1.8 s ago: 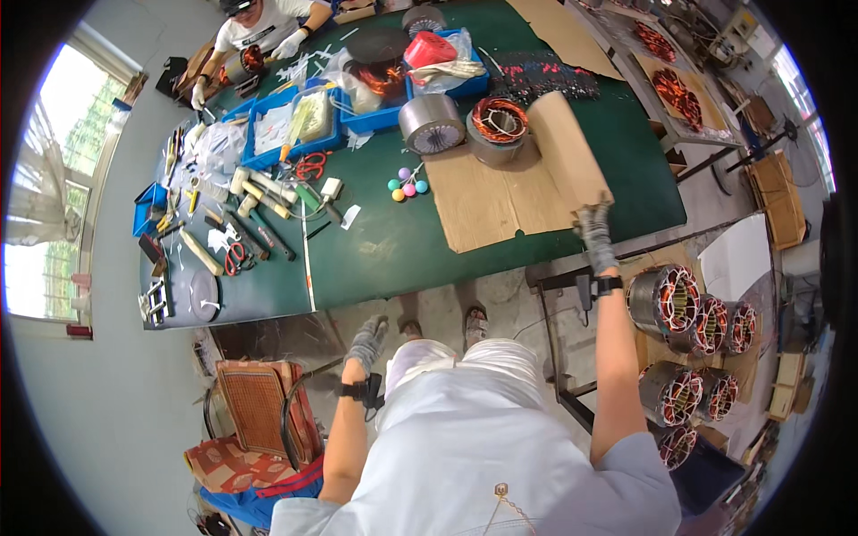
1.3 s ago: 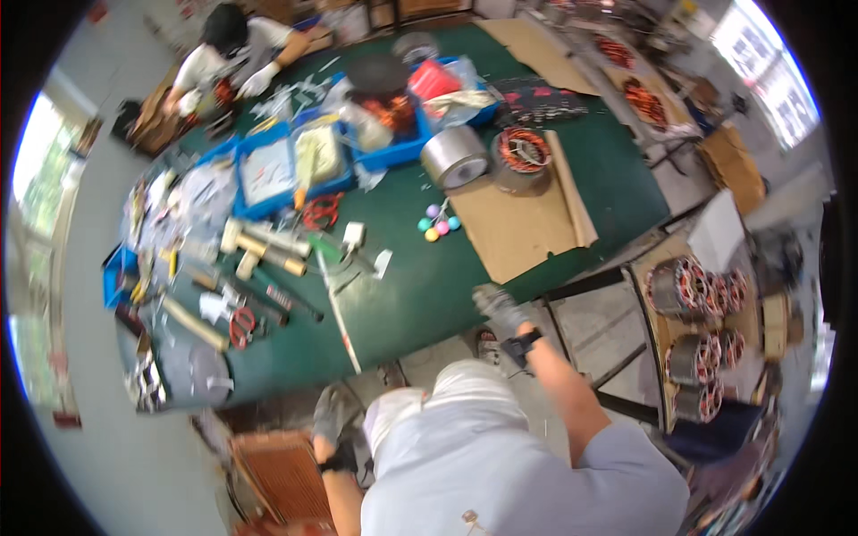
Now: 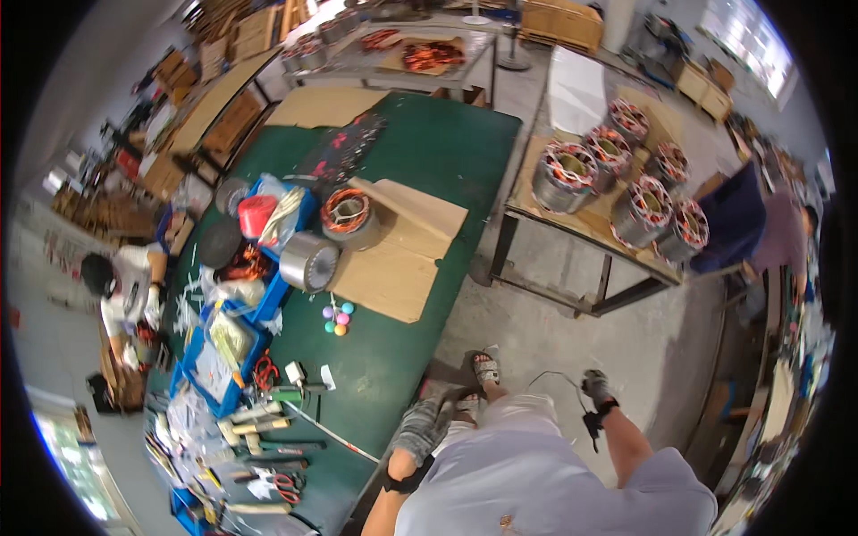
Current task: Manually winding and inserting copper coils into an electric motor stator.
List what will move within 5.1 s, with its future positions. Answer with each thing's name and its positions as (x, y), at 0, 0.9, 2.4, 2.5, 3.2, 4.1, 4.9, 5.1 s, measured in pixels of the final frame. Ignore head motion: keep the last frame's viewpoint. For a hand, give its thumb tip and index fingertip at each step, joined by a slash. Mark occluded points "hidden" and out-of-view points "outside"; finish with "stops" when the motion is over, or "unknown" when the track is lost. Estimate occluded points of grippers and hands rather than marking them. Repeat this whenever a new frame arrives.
left hand: (449, 409)/(447, 395) (684, 393)/(680, 385) (677, 147)/(670, 151) (669, 127)/(661, 127) (636, 102)/(625, 102) (532, 34)/(524, 41) (477, 41)/(472, 38) (472, 51)/(464, 52)
right hand: (580, 379)/(580, 377) (674, 430)/(672, 429) (681, 147)/(678, 147) (682, 154)/(681, 156) (634, 82)/(634, 85) (520, 36)/(518, 40) (476, 21)/(474, 25) (451, 49)/(444, 53)

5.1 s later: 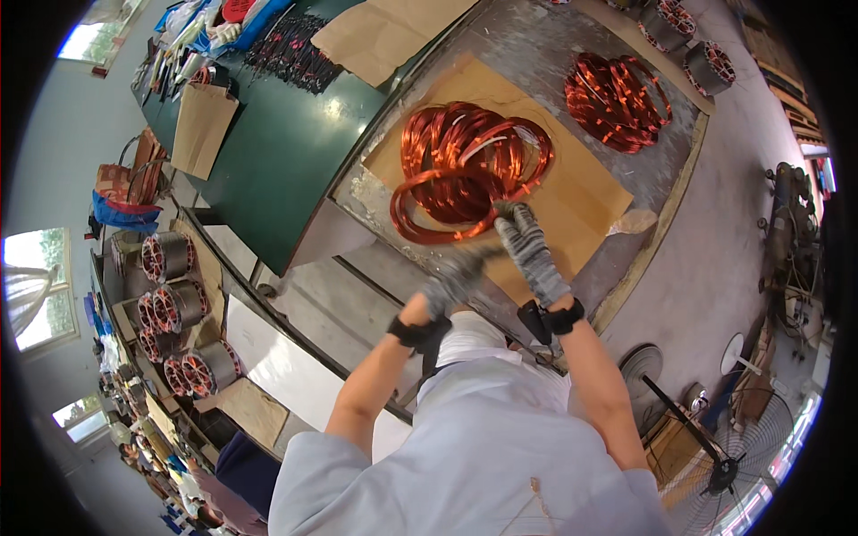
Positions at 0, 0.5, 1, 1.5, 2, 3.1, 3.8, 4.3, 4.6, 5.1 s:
bundle of copper wire coils: (469, 167) (473, 169) (461, 167) (463, 169) (484, 166) (528, 316) (519, 473) (478, 527) outside outside
brown paper sheet with tape patch: (523, 181) (523, 181) (523, 181) (523, 181) (523, 181) (571, 252) (579, 293) (485, 265) stops
left hand: (482, 275)/(492, 258) (437, 231)/(430, 219) (412, 179)/(402, 171) (409, 156)/(397, 168) (445, 160)/(464, 160) (493, 323)/(507, 314) (474, 492)/(475, 489) (467, 533)/(468, 525) outside/(464, 532) outside
right hand: (495, 226)/(494, 208) (509, 179)/(515, 162) (458, 202)/(487, 182) (452, 208)/(470, 182) (471, 213)/(487, 188) (608, 296)/(604, 284) (603, 297)/(603, 284) (566, 346)/(564, 340) (472, 429)/(467, 425) (376, 496)/(373, 490)

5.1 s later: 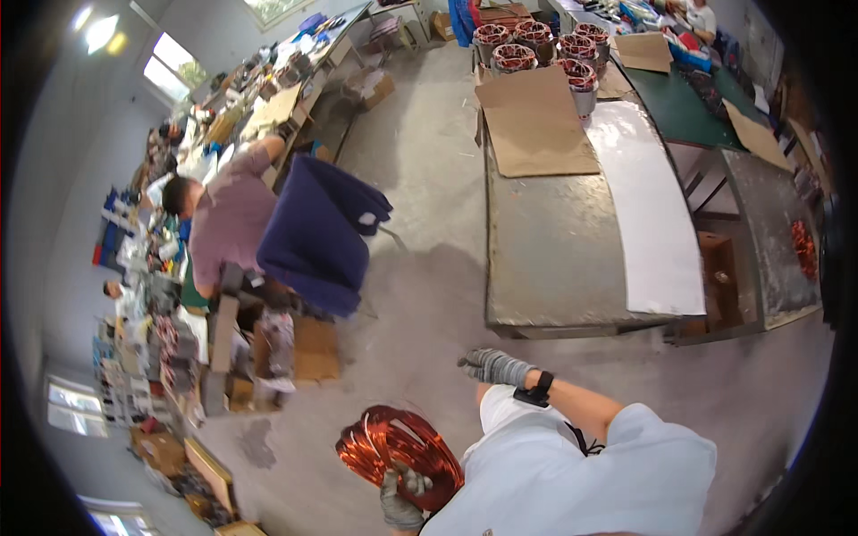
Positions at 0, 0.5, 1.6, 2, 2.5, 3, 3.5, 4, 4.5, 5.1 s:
bundle of copper wire coils: (399, 453) (312, 316) (367, 116) (386, 79) (387, 58) (408, 23) outside outside outside outside
flat brown cardboard sheet: (536, 122) (536, 122) (571, 157) (555, 126) (518, 68) hidden hidden hidden hidden hidden
left hand: (386, 474)/(403, 466) (282, 319)/(301, 318) (355, 110)/(361, 118) (377, 75)/(379, 85) (382, 56)/(384, 62) (402, 20)/(404, 25) outside outside outside outside
right hand: (465, 373)/(461, 366) (389, 267)/(387, 261) (553, 223)/(562, 227) (530, 200)/(546, 208) (432, 77)/(434, 79) (454, 23)/(456, 22) (510, 10)/(515, 10) (558, 14)/(561, 16) (570, 3)/(572, 5) (574, 2)/(576, 7)

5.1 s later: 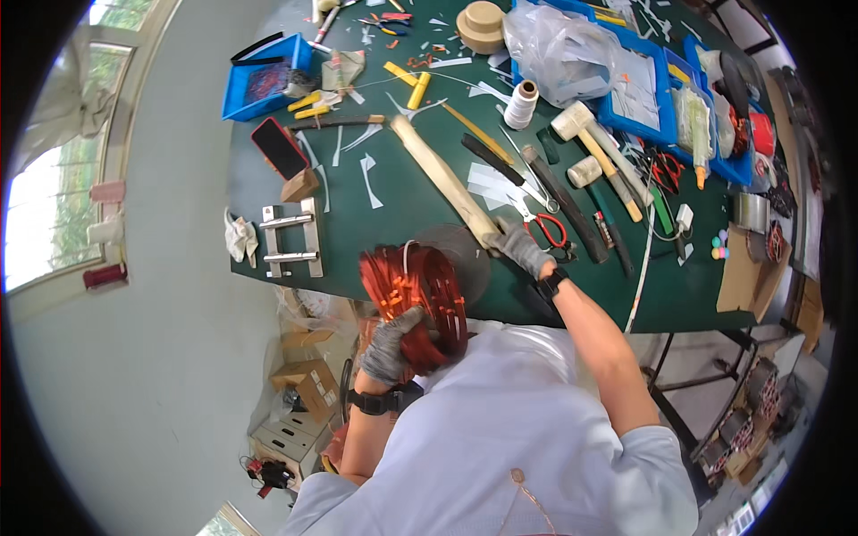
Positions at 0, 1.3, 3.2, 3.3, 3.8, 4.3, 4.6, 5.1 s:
bundle of copper wire coils: (416, 301) (410, 260) (540, 241) (540, 236) (528, 227) (506, 189) stops
pale wooden stick: (445, 181) (389, 103) stops
stack of white insulation papers: (493, 186) (580, 124) hidden hidden hidden hidden hidden hidden
grey round disc: (456, 260) (456, 260) (456, 260) (456, 260) (439, 262) (434, 262) (432, 268) (250, 277)
left hand: (418, 314)/(421, 306) (406, 279)/(412, 276) (535, 215)/(539, 198) (534, 197)/(534, 170) (397, 285)/(380, 278) (409, 276)/(384, 276) (398, 273)/(397, 271) (269, 303)/(273, 291)
right hand: (484, 237)/(486, 229) (577, 111)/(583, 111) (602, 277)/(611, 259) (582, 291)/(595, 271) (507, 257)/(512, 220) (473, 263)/(467, 239) (473, 276)/(466, 252) (481, 263)/(474, 250)

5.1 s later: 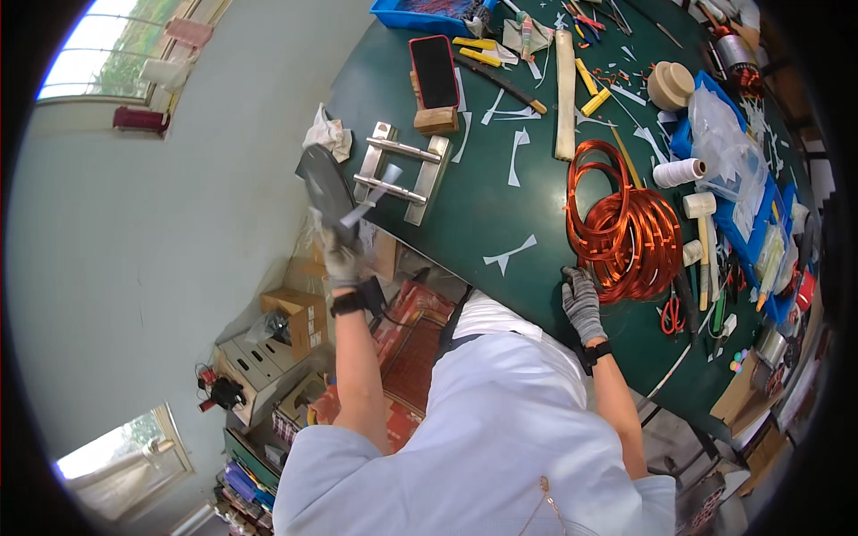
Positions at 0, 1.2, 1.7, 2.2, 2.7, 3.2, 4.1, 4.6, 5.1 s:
grey round disc: (328, 192) (363, 95) stops
white patterned rag: (327, 134) (319, 134) (395, 108) (532, 220) (527, 197) (506, 166) (458, 215) (425, 160) (325, 224)
metal two-roller stand: (401, 172) (401, 172) (401, 172) (401, 172) (401, 172) (396, 190) (357, 313) (371, 318) (381, 317)
left hand: (331, 228)/(339, 217) (361, 127)/(357, 124) (400, 178)/(408, 167) (479, 136)/(482, 113) (453, 200)/(465, 180) (393, 222)/(395, 205) (368, 333)/(359, 326) (388, 337)/(382, 334) (399, 335)/(392, 329)
right hand: (568, 285)/(567, 270) (572, 285)/(571, 278) (552, 247)/(559, 226) (526, 264)/(550, 239) (506, 233)/(523, 210) (504, 167)/(491, 137) (473, 216)/(478, 207) (456, 155)/(452, 134) (330, 221)/(327, 200)

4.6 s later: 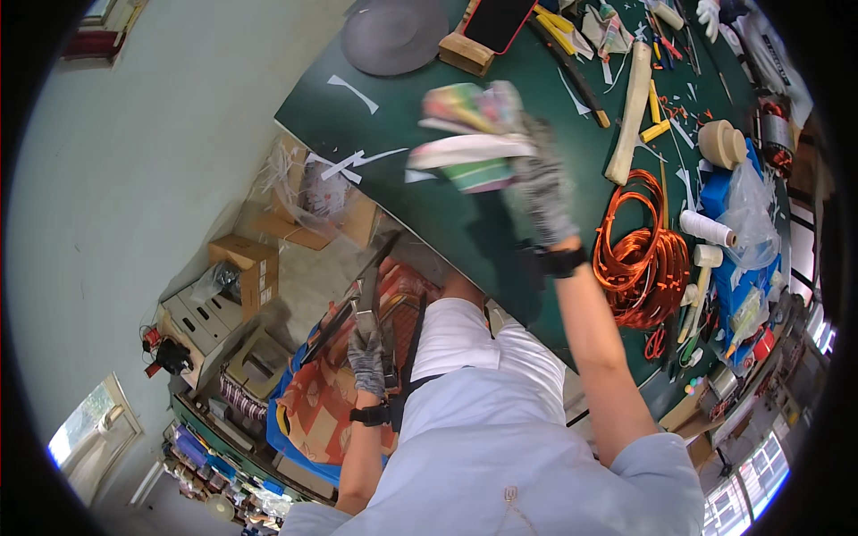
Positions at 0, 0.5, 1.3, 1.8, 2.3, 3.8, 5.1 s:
bundle of copper wire coils: (642, 260) (642, 260) (643, 270) (637, 276) (631, 276) (652, 200) (652, 200)
white patterned rag: (469, 137) (314, 186) (390, 97) stops
metal two-roller stand: (366, 315) (379, 315) (535, 238) (550, 258) (527, 266) (589, 270) (589, 270)
left hand: (378, 331)/(369, 324) (390, 329)/(380, 319) (488, 263)/(504, 247) (507, 270)/(518, 264) (484, 284)/(496, 274) (595, 385)/(610, 370) (662, 396)/(680, 384)
right hand: (515, 145)/(517, 118) (323, 185)/(323, 156) (573, 270)/(597, 240) (577, 299)/(619, 289) (590, 282)/(610, 268) (642, 401)/(625, 378) (672, 370)/(678, 365)

